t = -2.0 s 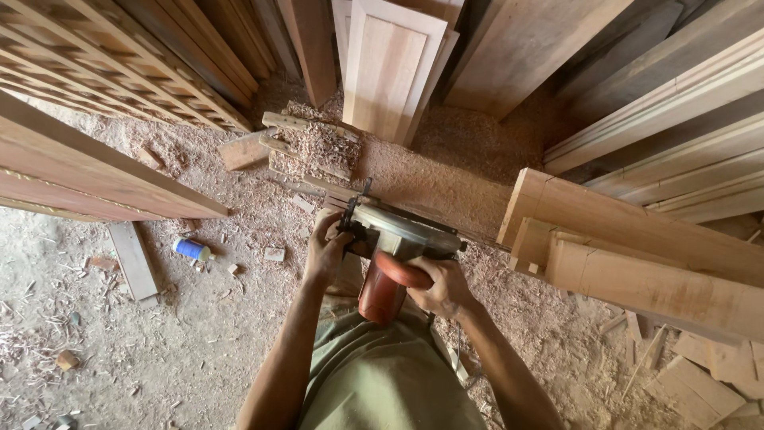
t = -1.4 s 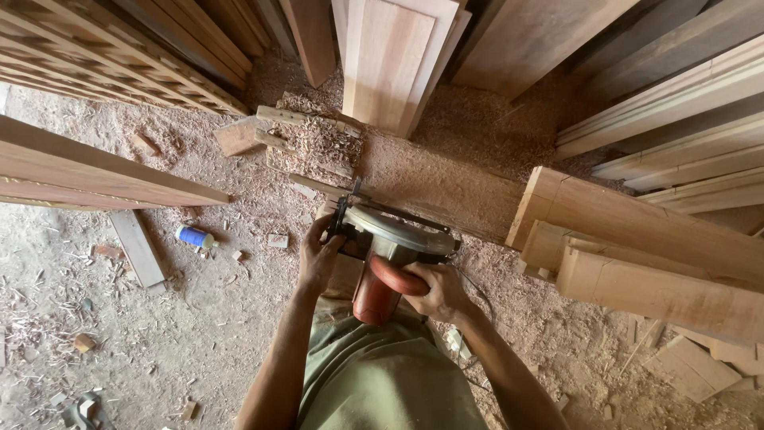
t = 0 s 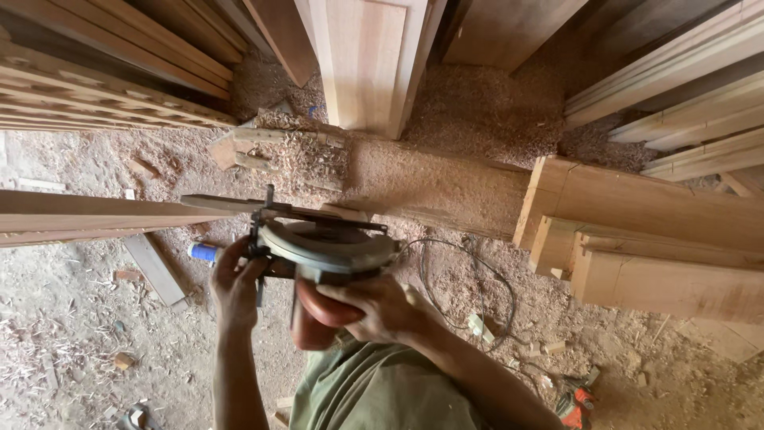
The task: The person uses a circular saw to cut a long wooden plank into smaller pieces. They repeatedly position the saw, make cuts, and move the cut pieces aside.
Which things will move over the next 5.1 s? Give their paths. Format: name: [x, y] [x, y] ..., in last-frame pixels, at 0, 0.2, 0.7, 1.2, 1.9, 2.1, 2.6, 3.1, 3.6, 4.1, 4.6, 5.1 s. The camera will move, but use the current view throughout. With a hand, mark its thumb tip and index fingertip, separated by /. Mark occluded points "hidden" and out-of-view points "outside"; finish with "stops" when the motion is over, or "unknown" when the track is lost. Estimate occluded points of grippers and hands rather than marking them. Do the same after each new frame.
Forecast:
circular saw with red handle: [320, 263] [383, 280] [477, 313] [496, 333] [456, 307] [407, 276] [392, 269] [384, 268] [370, 267] [357, 261] [310, 260] [458, 315]
wooden plank with slotted end: [344, 215] [343, 214] [342, 210] [360, 211] [341, 216] stops
left hand: [261, 261]/[253, 241] [285, 259]/[294, 243] [346, 193]/[370, 189] [340, 203]/[349, 201] [315, 246]/[315, 229] [349, 258]/[336, 233] [338, 261]/[334, 237] [334, 260]/[327, 237] [315, 258]/[307, 236] [301, 255]/[292, 233] [254, 255]/[244, 231] [460, 333]/[490, 297]
right hand: [325, 308]/[313, 287] [376, 324]/[370, 307] [458, 373]/[443, 339] [476, 382]/[465, 354] [452, 346]/[452, 326] [414, 326]/[408, 307] [408, 308]/[407, 300] [401, 312]/[398, 301] [388, 315]/[383, 298] [376, 311]/[371, 294] [322, 311]/[309, 282] [434, 365]/[431, 360]

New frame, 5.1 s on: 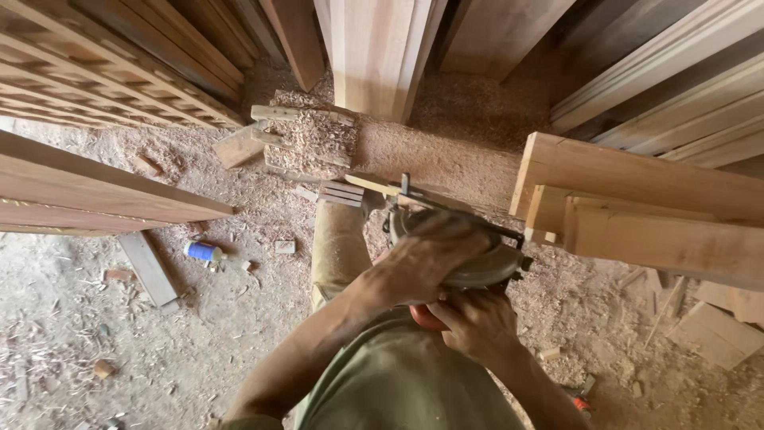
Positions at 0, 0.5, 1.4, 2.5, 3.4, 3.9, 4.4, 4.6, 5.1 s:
circular saw with red handle: [454, 257] [480, 288] [516, 326] [404, 377] [425, 399] outside [447, 415] [477, 407] [520, 378]
wooden plank with slotted end: [343, 193] [343, 193] [344, 205] [208, 140] [193, 119] stops
wooden plank with grooved edge: [671, 239] [671, 239] [671, 239] [671, 239] [671, 239] [719, 230] [497, 295] [368, 283] [344, 244]
left hand: [456, 276]/[483, 233] [472, 322]/[514, 295] [320, 210]/[323, 199] [203, 142]/[205, 128] [406, 256]/[395, 256] [565, 233]/[628, 192] [371, 289]/[422, 245] [341, 286]/[343, 266] [325, 235]/[347, 232]
right hand: [431, 307]/[428, 301] [447, 359]/[452, 332] [493, 351]/[491, 328] [378, 320]/[388, 308] [396, 382]/[404, 371] [409, 400]/[414, 389] [427, 390]/[429, 378] [448, 392]/[449, 379] [503, 385]/[505, 364]

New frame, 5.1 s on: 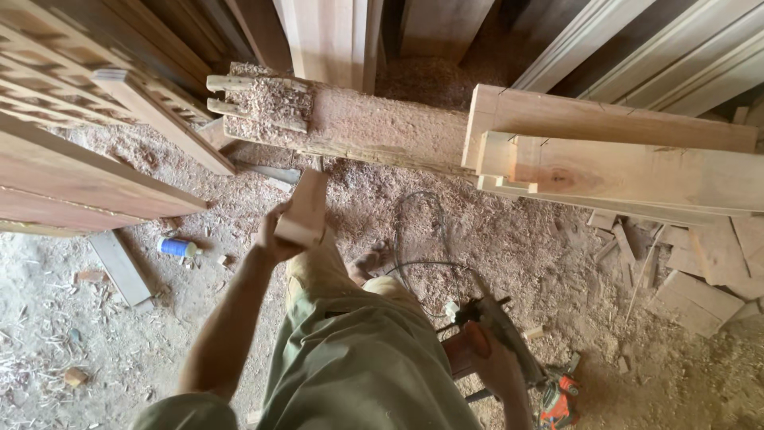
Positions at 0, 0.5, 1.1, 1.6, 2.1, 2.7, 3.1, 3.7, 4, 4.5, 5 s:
circular saw with red handle: [489, 340] [490, 322] [392, 204] [361, 186] [358, 188] [342, 182] [332, 180] [317, 173] [309, 167] [285, 161] [363, 140]
wooden plank with grooved edge: [304, 210] [315, 159] [310, 164] [301, 166] stops
left hand: [287, 205]/[312, 208] [294, 144]/[324, 143] [287, 150]/[313, 153] [311, 189]/[298, 171] [312, 193]/[296, 170] [297, 182]/[289, 163] [286, 184]/[279, 168] [272, 177]/[265, 165] [264, 172]/[258, 156] [236, 166]/[228, 149] [274, 163]/[274, 159]
right hand: [474, 348]/[475, 330] [486, 350]/[492, 328] [397, 245]/[391, 214] [375, 210]/[356, 186] [378, 213]/[376, 205] [359, 209]/[362, 201] [345, 203]/[347, 196] [330, 192]/[327, 186] [321, 187]/[318, 180] [288, 177]/[288, 169] [356, 178]/[346, 153]

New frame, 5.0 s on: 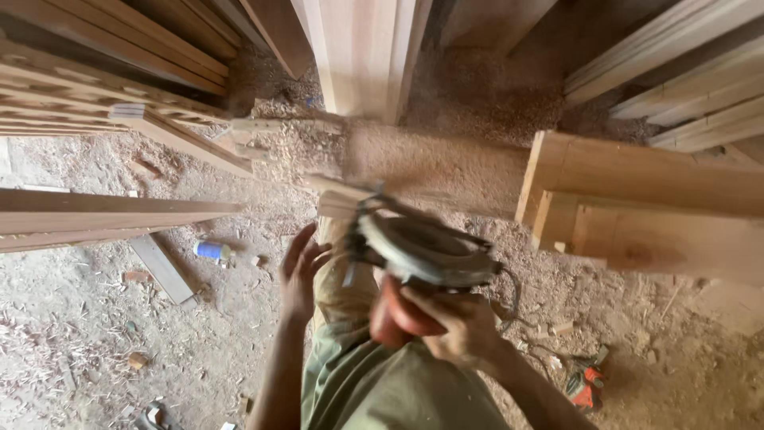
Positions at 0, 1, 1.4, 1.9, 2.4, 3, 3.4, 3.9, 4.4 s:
circular saw with red handle: [415, 263] [526, 348] [530, 343] [435, 288] [394, 258] [387, 258] [381, 258] [370, 256] [358, 256]
wooden plank with grooved edge: [337, 208] [359, 219] [340, 201] [344, 217] stops
left hand: [309, 246]/[306, 228] [347, 210]/[351, 213] [320, 190]/[326, 197] [353, 259]/[336, 234] [345, 255]/[332, 234] [335, 258]/[326, 235] [329, 258]/[317, 239] [318, 258]/[304, 237] [304, 258]/[291, 238]
right hand: [410, 307]/[399, 290] [502, 401]/[493, 371] [504, 398]/[499, 365] [446, 327]/[437, 304] [421, 294]/[419, 286] [408, 295]/[409, 285] [404, 293]/[403, 291] [395, 290]/[394, 288] [376, 293]/[373, 285]

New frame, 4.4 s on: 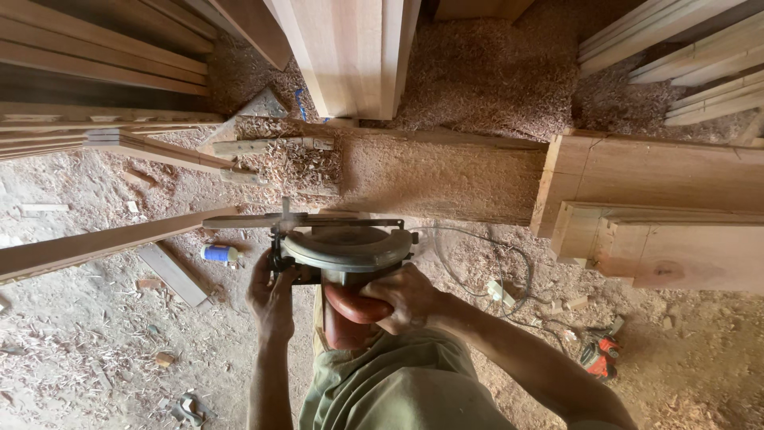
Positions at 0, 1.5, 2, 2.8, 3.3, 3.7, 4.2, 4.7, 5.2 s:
circular saw with red handle: [346, 265] [544, 360] [545, 379] [550, 378] [542, 375] [524, 343] [426, 262] [404, 255] [396, 257]
wooden plank with grooved edge: [340, 215] [312, 247] [185, 399] [284, 242] [338, 216] [348, 209] [332, 227] [332, 227] hidden
left hand: [292, 269]/[276, 249] [287, 250]/[310, 229] [193, 396]/[168, 354] [328, 234]/[262, 242] [361, 208]/[311, 212] [374, 207]/[317, 196] [364, 256]/[341, 232] [349, 256]/[334, 229] [343, 258]/[332, 232]
right hand: [367, 306]/[362, 300] [519, 407]/[509, 381] [520, 418]/[510, 401] [525, 421]/[514, 396] [512, 410]/[505, 384] [510, 379]/[497, 360] [450, 304]/[436, 285] [436, 289]/[434, 280] [422, 299]/[422, 285]

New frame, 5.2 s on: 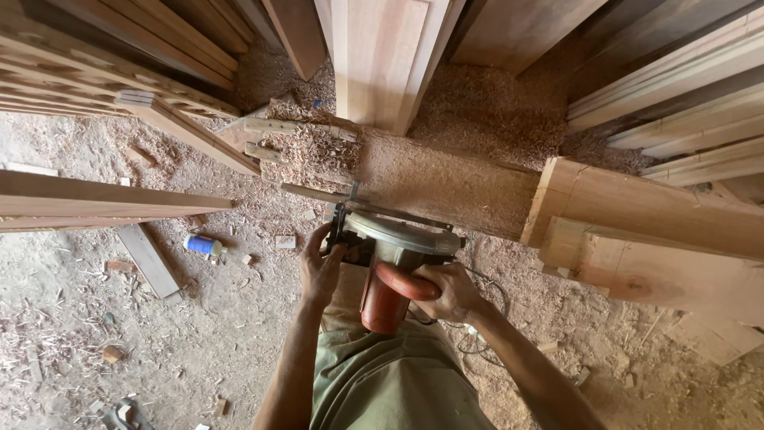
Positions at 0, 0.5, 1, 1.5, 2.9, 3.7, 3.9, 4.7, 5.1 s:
circular saw with red handle: [392, 253] [382, 252] [367, 250] [345, 241] [526, 344] [499, 318] [447, 298] [396, 266] [389, 264]
wooden plank with grooved edge: hidden hidden hidden hidden [376, 199] [355, 214] [350, 221] hidden hidden
left hand: [341, 248]/[334, 223] [328, 247]/[324, 226] [309, 245]/[302, 223] [285, 237]/[280, 218] [371, 210]/[370, 207] [332, 215]/[334, 188] [357, 257]/[337, 232] [347, 258]/[340, 236] [340, 258]/[334, 236]
right hand: [411, 295]/[413, 282] [401, 288]/[403, 287] [380, 285]/[381, 284] [359, 280]/[355, 272] [496, 387]/[497, 358] [490, 362]/[491, 339] [452, 336]/[451, 313] [418, 307]/[421, 297] [411, 305]/[411, 294]

